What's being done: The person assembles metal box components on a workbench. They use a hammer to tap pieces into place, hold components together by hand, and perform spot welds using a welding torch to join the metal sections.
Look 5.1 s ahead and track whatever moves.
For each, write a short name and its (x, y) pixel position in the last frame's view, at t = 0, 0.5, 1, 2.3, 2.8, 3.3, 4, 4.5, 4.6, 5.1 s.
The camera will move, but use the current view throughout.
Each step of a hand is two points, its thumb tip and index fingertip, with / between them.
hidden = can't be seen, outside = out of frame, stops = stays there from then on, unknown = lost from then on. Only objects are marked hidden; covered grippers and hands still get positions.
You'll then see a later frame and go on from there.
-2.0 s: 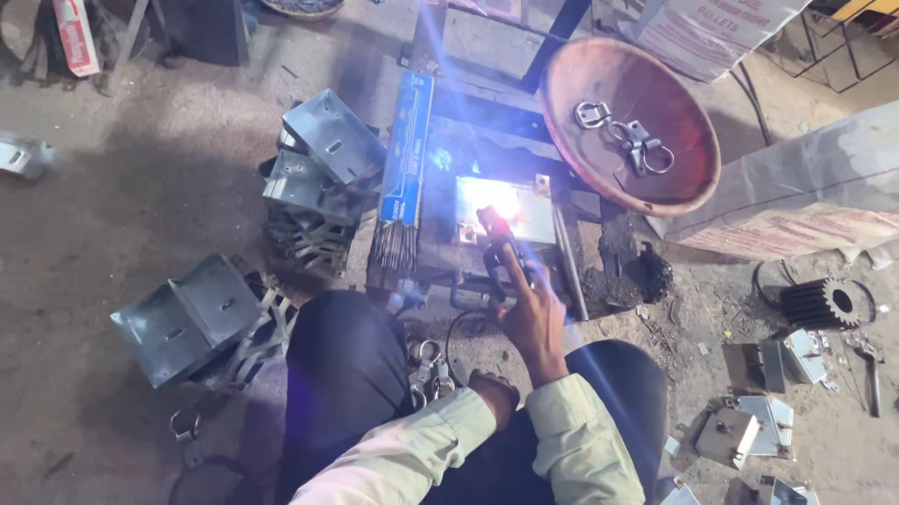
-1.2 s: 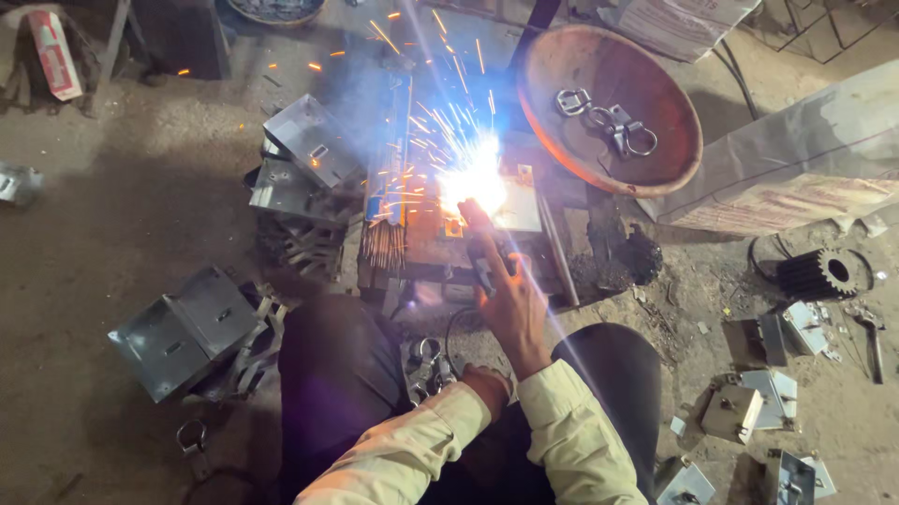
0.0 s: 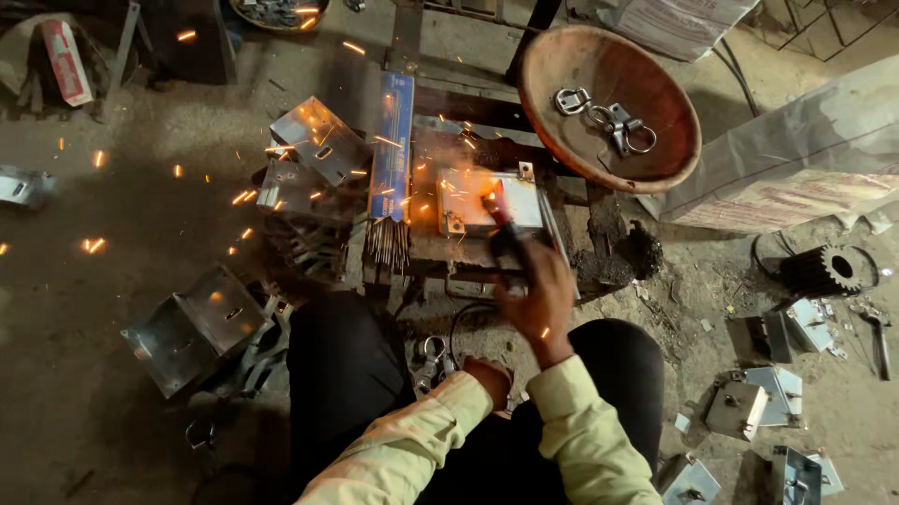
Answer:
red and black welding electrode holder: (506, 227) (706, 379) hidden hidden hidden hidden hidden hidden hidden hidden
shiny sheet metal box: (489, 201) (489, 201) (468, 212) hidden hidden (719, 330) stops
shiny sheet metal box: (222, 311) (222, 311) (222, 311) (231, 304) (263, 231) (488, 210) (517, 194) (487, 261) (488, 263) (524, 257)
chrome ring latch handle: (608, 116) (608, 116) (608, 116) (608, 116) (608, 116) (608, 116) (608, 116) (580, 129) (570, 145) (589, 204)
left hand: (499, 400)/(503, 386) (452, 230)/(436, 171) (453, 216)/(422, 193) (281, 290)/(251, 294) (206, 276)/(217, 255) (498, 251)/(496, 246) (512, 251)/(519, 233) (512, 323)/(504, 321) (507, 328)/(495, 329) (528, 256)/(515, 228)
right hand: (503, 276)/(522, 233) (716, 402)/(690, 390) (718, 394)/(716, 387) (507, 396)/(506, 378) (517, 406)/(517, 384) (533, 395)/(526, 380) (618, 122)/(629, 104) (573, 149)/(586, 127) (576, 163)/(576, 148) (596, 237)/(587, 207)

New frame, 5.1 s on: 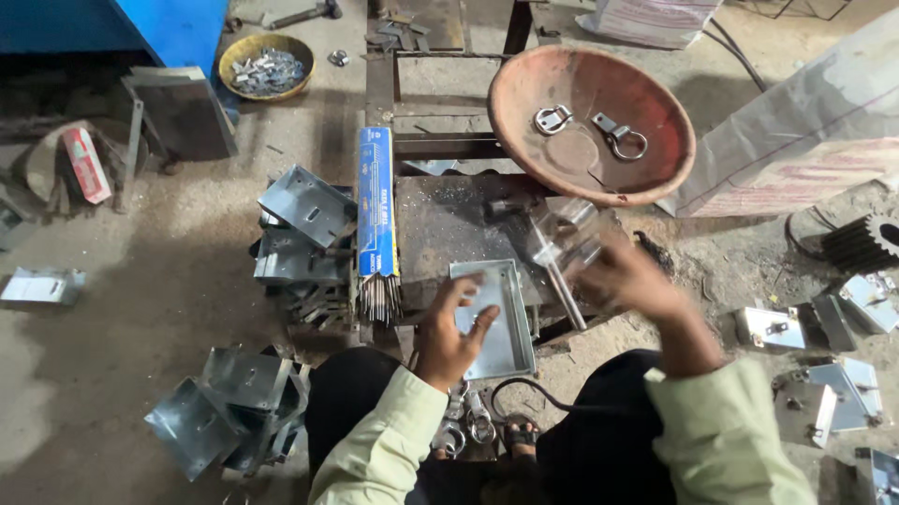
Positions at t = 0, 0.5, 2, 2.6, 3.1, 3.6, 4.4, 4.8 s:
steel-handled hammer: (553, 278) (553, 278) (645, 428) (529, 339) (808, 423) (588, 279) (495, 316) (513, 293)
shiny sheet metal box: (492, 318) (480, 290) (479, 308) (485, 310) (477, 300) (470, 267) (454, 225) (460, 232)
chrome ring latch handle: (565, 236) (475, 316) (487, 314) (484, 319) (473, 311) hidden hidden (489, 258)
left hand: (501, 312)/(485, 280) (489, 328)/(479, 322) (493, 357)/(501, 342) (491, 353)/(495, 342) (509, 361)/(488, 342) (493, 278)/(479, 286) (453, 176)/(447, 194) (464, 177)/(456, 198)
right hand: (578, 272)/(565, 239) (477, 316)/(470, 286) (582, 454)/(577, 428) (544, 388)/(550, 383) (697, 368)/(694, 337) (575, 332)/(584, 311) (517, 359)/(527, 315) (527, 336)/(538, 292)

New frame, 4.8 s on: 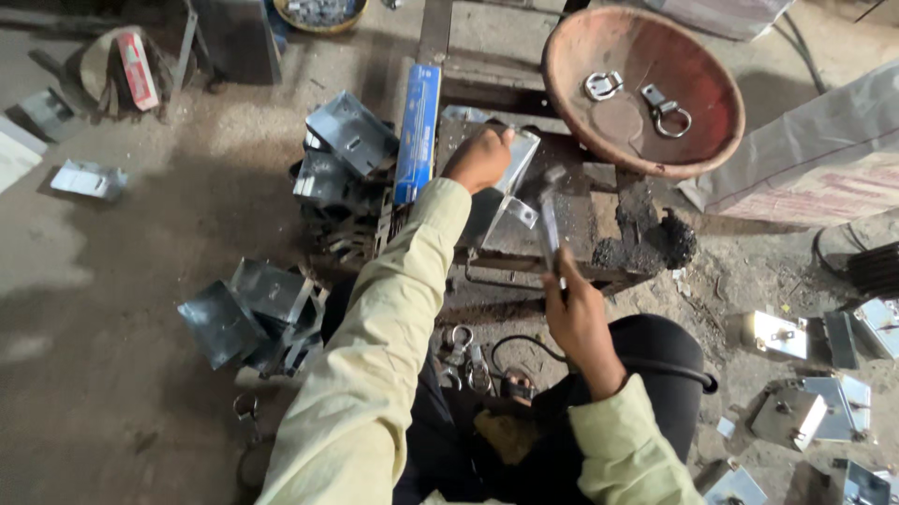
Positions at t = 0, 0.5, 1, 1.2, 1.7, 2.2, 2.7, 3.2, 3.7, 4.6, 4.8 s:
red and black welding electrode holder: hidden hidden hidden hidden (817, 310) (555, 234) (536, 214) (534, 214) (530, 209) (532, 204) (554, 213)
steel-handled hammer: (549, 224) (597, 224) (586, 223) stops
chrome ring latch handle: (521, 212) (519, 201) (508, 176) (506, 183) (508, 179) stops
left hand: (513, 128)/(500, 150) (455, 175)/(460, 171) (507, 185)/(502, 158) (502, 181)/(506, 167) (505, 178)/(508, 166) (507, 176)/(506, 165) (505, 169)/(507, 165) (503, 170)/(506, 163) (501, 170)/(504, 163) stops
right hand: (551, 273)/(568, 235) (605, 241)/(608, 223) (726, 410)/(707, 420) (701, 377)/(679, 376) (805, 322)/(799, 301) (543, 248)/(562, 233) (512, 243)/(549, 218) (504, 240)/(545, 218) (503, 240)/(542, 216) (506, 235)/(547, 208) (520, 236)/(562, 216)

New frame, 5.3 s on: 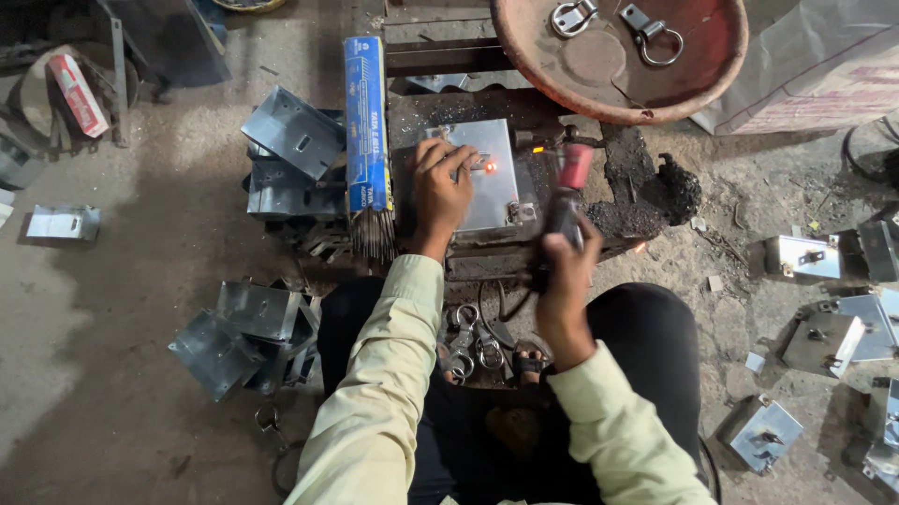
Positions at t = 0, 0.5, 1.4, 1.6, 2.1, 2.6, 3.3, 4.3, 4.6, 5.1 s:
red and black welding electrode holder: (562, 210) (735, 331) hidden hidden hidden hidden (794, 264) (505, 219) (501, 217) (508, 212)
shiny sheet metal box: (475, 175) (489, 179) (479, 240) (499, 243) (531, 271) (479, 178) (498, 184) (484, 186) stops
chrome ring latch handle: (480, 164) (489, 166) (481, 238) (493, 250) (538, 268) (506, 156) (504, 170) (492, 177) stops
left hand: (473, 158)/(472, 152) (530, 235)/(442, 210) (414, 266)/(475, 240) (427, 275)/(471, 245) (439, 290)/(520, 273) (430, 226)/(458, 204) (444, 228)/(422, 182) (489, 389)/(473, 367) stops
right hand: (553, 241)/(571, 218) (768, 351)/(734, 340) (532, 352)/(548, 302) (483, 318)/(487, 272) (558, 258)/(587, 232) (813, 378)/(772, 401) (851, 276)/(806, 233) (480, 255)/(524, 210) (478, 258)/(515, 212) (485, 253)/(520, 212)

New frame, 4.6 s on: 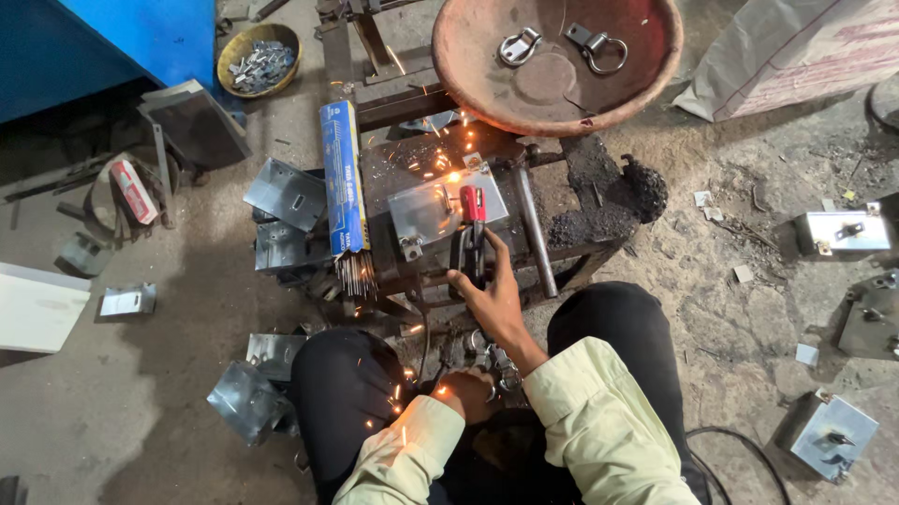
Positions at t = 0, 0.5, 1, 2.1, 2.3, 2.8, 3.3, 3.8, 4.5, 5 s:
red and black welding electrode holder: (471, 236) (476, 230) (473, 234) (483, 227) (464, 241) (449, 250) (455, 254) (454, 247) (459, 246) (461, 243)
left hand: (504, 402)/(488, 383) (503, 405)/(487, 385) (502, 408)/(486, 386) (504, 408)/(493, 382) (506, 404)/(494, 381) (500, 402)/(500, 387) (511, 398)/(509, 382) stops
right hand: (454, 275)/(484, 229) (458, 270)/(490, 228) (454, 274)/(487, 229) (458, 270)/(496, 227) (459, 279)/(475, 231) (474, 282)/(463, 258) (475, 282)/(467, 255) (474, 275)/(466, 251) stops

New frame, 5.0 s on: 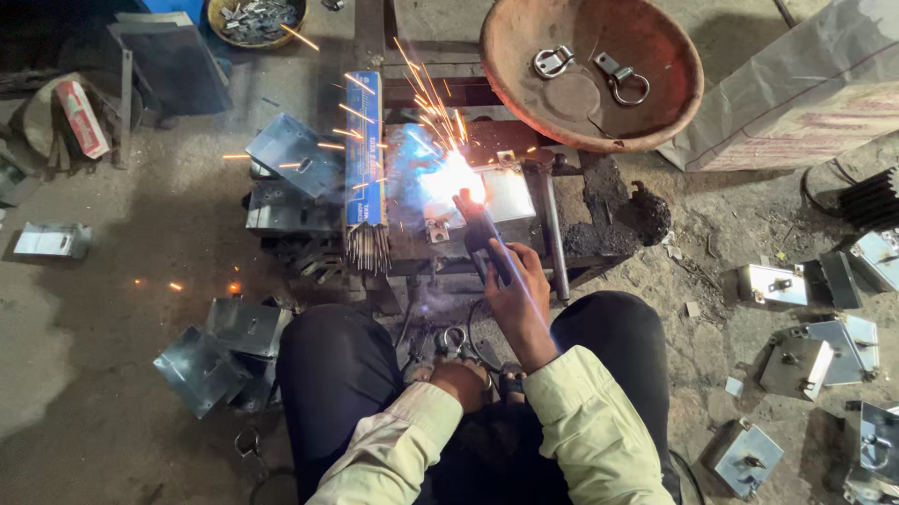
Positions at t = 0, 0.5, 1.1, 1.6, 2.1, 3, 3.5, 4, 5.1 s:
red and black welding electrode holder: (480, 231) (694, 243) (691, 397) hidden hidden hidden hidden hidden hidden
shiny sheet metal box: (479, 198) (479, 198) (470, 195) (562, 158) hidden hidden (669, 291) stops
shiny sheet metal box: (198, 372) (198, 372) (198, 372) (198, 372) (198, 372) (204, 267) (441, 228) (481, 261) (480, 232)
chrome ring latch handle: (624, 80) (624, 80) (624, 80) (624, 80) (624, 80) (624, 80) (624, 80) (604, 65) (492, 253)
left hand: (476, 394)/(476, 378) (457, 286)/(458, 252) (449, 247)/(402, 173) (540, 291)/(530, 254) (272, 307)/(262, 308) (119, 312)/(126, 306) (488, 255)/(498, 245) (507, 330)/(529, 310) (490, 249)/(492, 228)
right hand: (491, 268)/(492, 239) (728, 283)/(692, 253) (702, 379)/(683, 392) (625, 385)/(631, 385) (570, 380)/(574, 380) (552, 370)/(556, 362) (582, 332)/(582, 327) (602, 90)/(612, 66) (506, 259)/(501, 231)

